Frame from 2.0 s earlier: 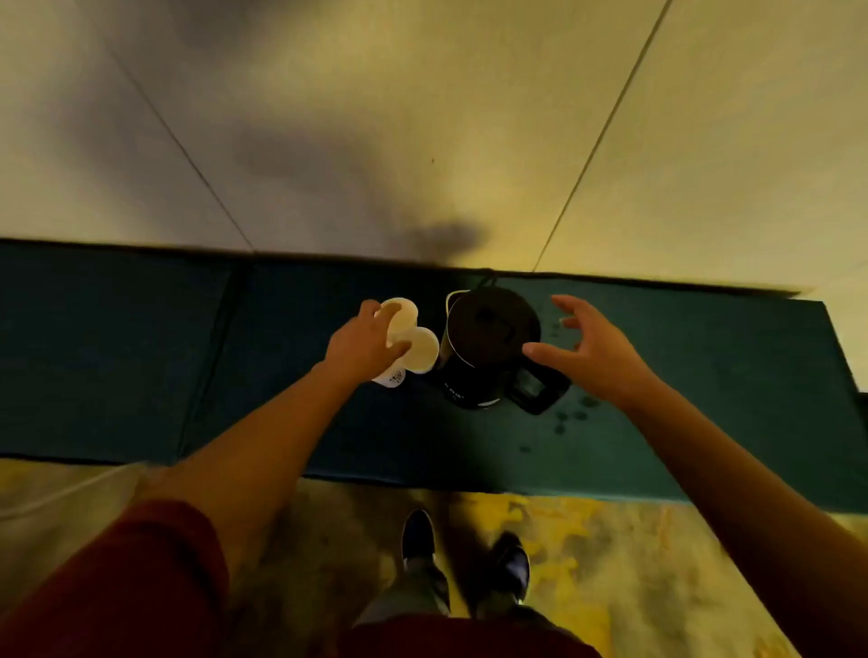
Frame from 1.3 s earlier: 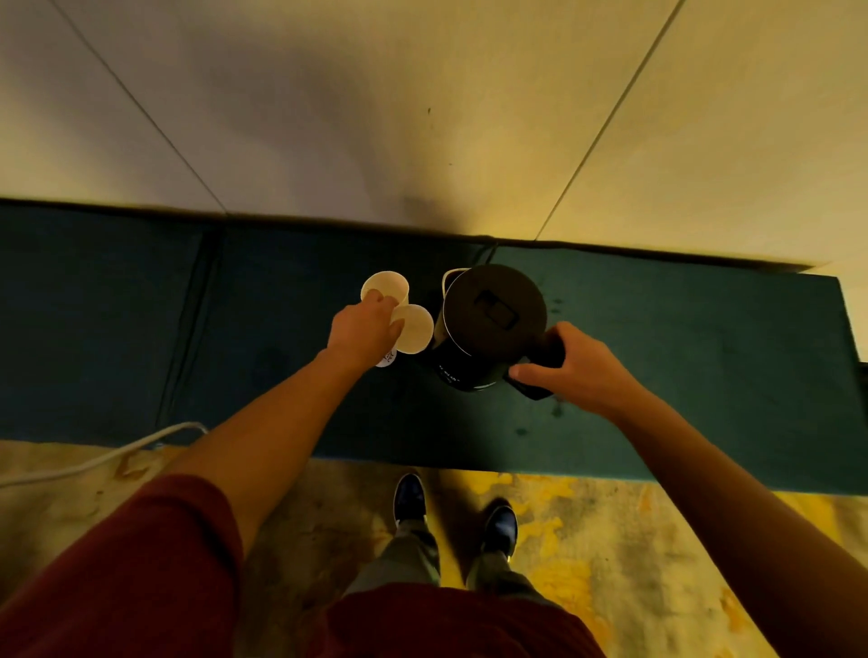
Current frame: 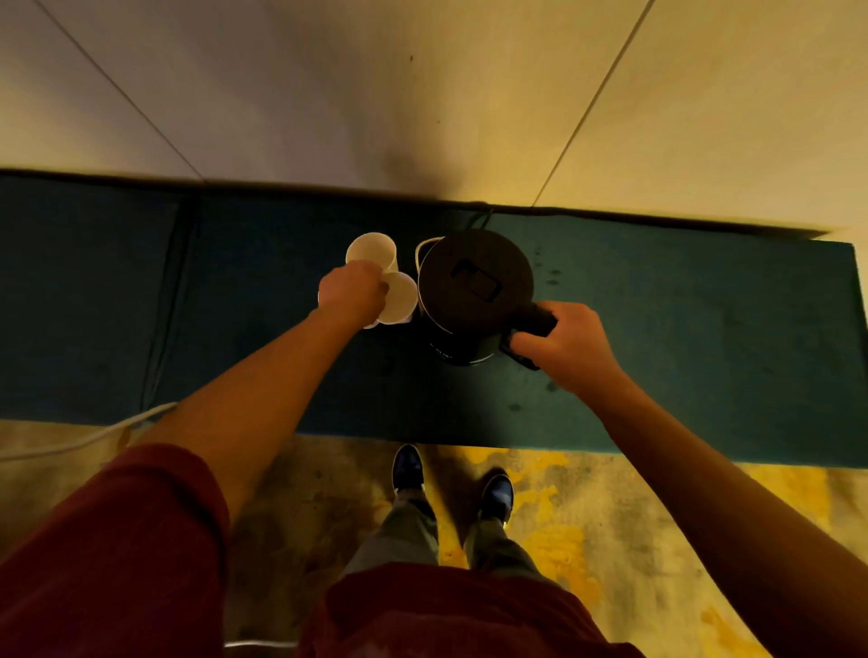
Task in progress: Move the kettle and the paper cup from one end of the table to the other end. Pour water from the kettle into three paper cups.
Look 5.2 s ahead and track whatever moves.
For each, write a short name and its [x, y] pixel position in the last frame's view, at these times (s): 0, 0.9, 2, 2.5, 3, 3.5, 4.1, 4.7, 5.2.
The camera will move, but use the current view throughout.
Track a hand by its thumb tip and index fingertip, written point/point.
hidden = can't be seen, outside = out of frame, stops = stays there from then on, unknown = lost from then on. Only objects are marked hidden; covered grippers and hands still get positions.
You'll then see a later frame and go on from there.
black electric kettle: [473, 296] [488, 304] outside outside outside outside outside outside outside
white paper cup: [372, 254] [271, 289] outside outside outside outside outside outside outside
white paper cup: [397, 297] [337, 330] outside outside outside outside outside outside outside
white paper cup: [345, 301] [306, 372] outside outside outside outside hidden hidden outside
left hand: [380, 289]/[366, 292] [305, 330]/[293, 335] outside outside outside outside outside outside outside
right hand: [514, 343]/[532, 346] [558, 332]/[575, 337] outside outside outside outside outside outside outside

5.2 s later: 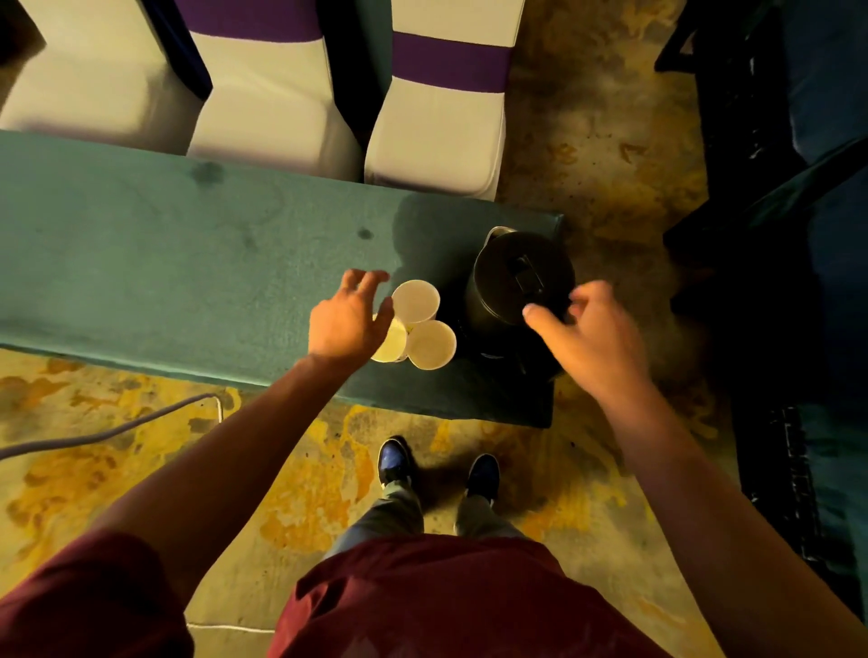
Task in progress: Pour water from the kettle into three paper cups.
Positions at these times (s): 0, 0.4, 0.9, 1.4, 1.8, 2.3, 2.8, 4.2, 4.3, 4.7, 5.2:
black electric kettle: [519, 290] [519, 290] [519, 290] [519, 290] [519, 290] [519, 290] [519, 293] [587, 389] [587, 391] [596, 401] [598, 405]
white paper cup: [431, 345] [431, 345] [431, 344] [444, 354] [445, 359] [448, 360] [449, 359] [487, 348] [487, 348] [495, 354] [500, 357]
white paper cup: [391, 341] [391, 341] [373, 341] stops
left hand: [391, 298]/[384, 277] [368, 316]/[352, 307] [352, 332]/[359, 324] [357, 319]/[341, 306] [349, 300]/[345, 281] [431, 377]/[432, 365] [448, 381]/[445, 375] [467, 350]/[458, 344] [466, 351]/[459, 344] [474, 358]/[466, 349] [480, 359]/[472, 350]
right hand: [529, 311]/[565, 297] [437, 340]/[444, 315] [434, 367]/[435, 358] [435, 385]/[448, 375] [445, 393]/[456, 356] [555, 347]/[578, 347] [528, 341]/[532, 346] [641, 400]/[687, 430] [641, 400]/[691, 432] [648, 411]/[698, 442] [652, 415]/[703, 446]

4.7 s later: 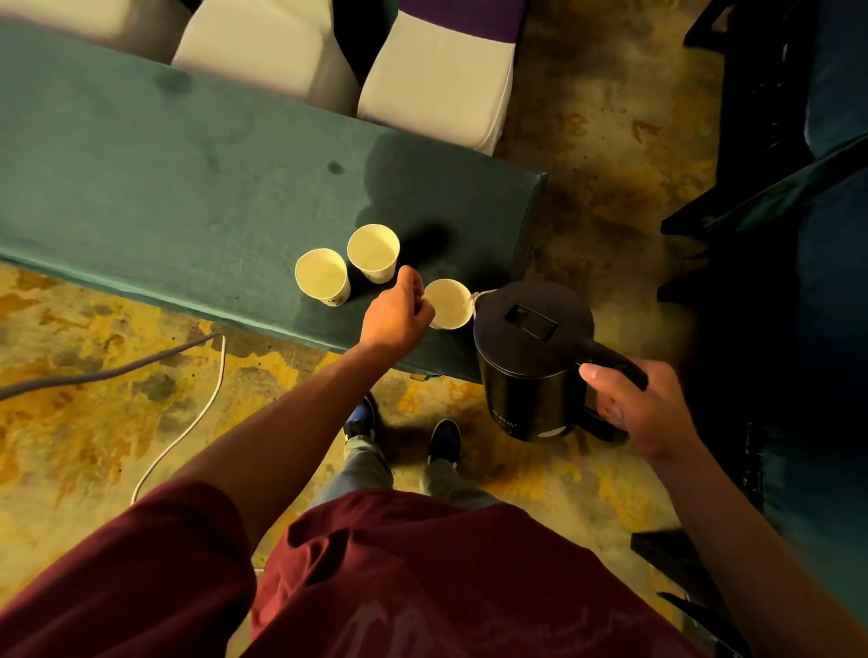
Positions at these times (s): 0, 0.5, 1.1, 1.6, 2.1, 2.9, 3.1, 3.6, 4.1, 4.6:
black electric kettle: [533, 355] [534, 360] [535, 367] [529, 367] [528, 367] [536, 354] [541, 338] [547, 224] [511, 179] [502, 180]
white paper cup: [373, 251] [373, 251] [373, 251] [373, 251] [373, 251] [373, 251] [373, 251] [373, 251] [370, 246] [392, 220]
left hand: [426, 305]/[418, 294] [433, 307]/[424, 296] [431, 304]/[423, 299] [429, 303]/[421, 305] [429, 304]/[421, 307] [399, 290]/[390, 293] [368, 266]/[363, 258] [357, 225]/[346, 211] [359, 220]/[357, 224] [369, 210]/[374, 202]
right hand: [581, 370]/[621, 402] [584, 374]/[624, 406] [582, 378]/[618, 413] [573, 373]/[603, 412] [571, 371]/[595, 409] [599, 377]/[629, 424] [612, 353]/[647, 403] [639, 208]/[645, 257] [585, 146]/[598, 192] [566, 139]/[581, 178]

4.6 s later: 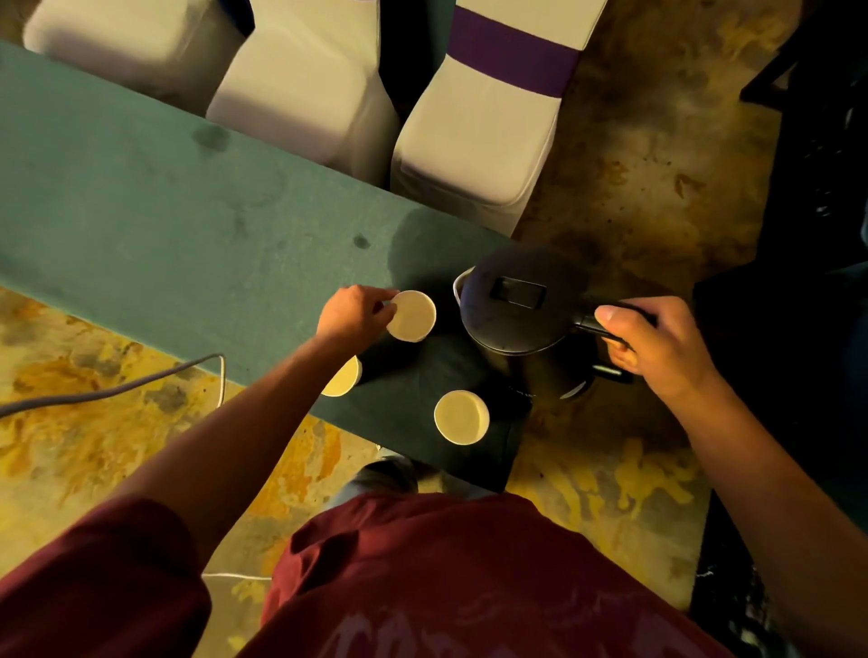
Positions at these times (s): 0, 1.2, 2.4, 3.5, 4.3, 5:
black electric kettle: [526, 319] [493, 350] [490, 352] [534, 413] [357, 507] [308, 484]
left hand: [388, 305]/[394, 293] [392, 309]/[397, 305] [391, 310]/[397, 308] [342, 344]/[342, 331] [300, 360]/[305, 350] [309, 354]/[325, 351]
right hand: [598, 308]/[610, 348] [542, 331]/[551, 362] [533, 336]/[542, 368] [644, 427]/[648, 472] [444, 522]/[459, 576] [363, 518]/[372, 561]

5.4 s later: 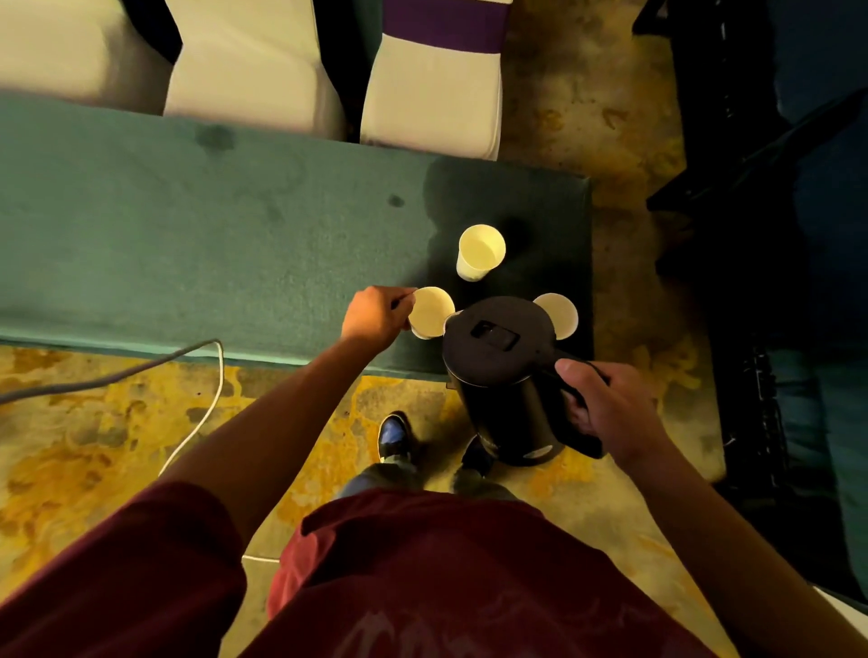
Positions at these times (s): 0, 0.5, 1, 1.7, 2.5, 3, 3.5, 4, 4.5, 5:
black electric kettle: [505, 374] [494, 376] [500, 378] [499, 381] [496, 354] [544, 307] [638, 201] [655, 163] [596, 183] [586, 207]
left hand: [410, 296]/[417, 294] [408, 296]/[417, 294] [408, 296]/[417, 293] [409, 297]/[418, 294] [404, 297]/[412, 293] [403, 263]/[412, 253] [431, 225]/[442, 213] [438, 230]/[445, 218] [426, 233]/[434, 223] [422, 251]/[429, 245]
right hand: [561, 364]/[578, 406] [538, 358]/[564, 400] [541, 357]/[567, 400] [541, 358]/[557, 398] [574, 366]/[579, 406] [655, 321]/[638, 372] [770, 199]/[747, 261] [749, 150]/[745, 200] [648, 186]/[643, 214] [636, 224]/[631, 248]

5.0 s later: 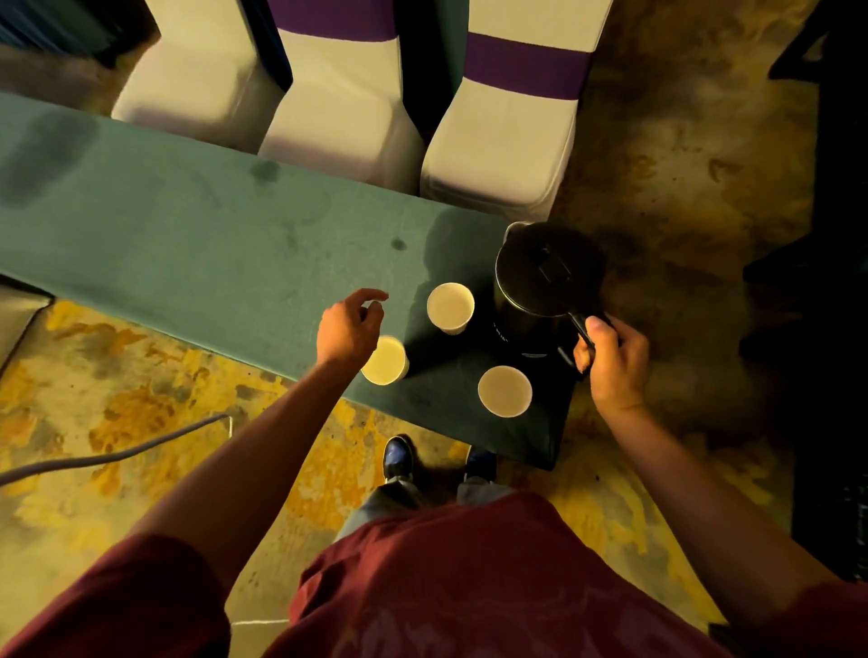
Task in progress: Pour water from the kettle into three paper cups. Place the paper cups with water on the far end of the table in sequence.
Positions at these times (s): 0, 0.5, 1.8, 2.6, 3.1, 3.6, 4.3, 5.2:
white paper cup: [385, 361] [385, 361] [385, 361] [385, 361] [386, 354] [342, 335] [320, 332] [192, 220]
left hand: [373, 304]/[386, 299] [350, 311]/[366, 308] [319, 354]/[335, 354] [340, 365]/[353, 372] [333, 357]/[348, 367] [321, 321]/[375, 321] [314, 319]/[340, 316] [201, 215]/[219, 212]
right hand: [588, 318]/[575, 343] [591, 339]/[576, 359] [413, 415]/[455, 356] [359, 399]/[416, 341] [360, 372]/[394, 342] [315, 357]/[351, 309] [275, 365]/[306, 295] [140, 238]/[187, 188]

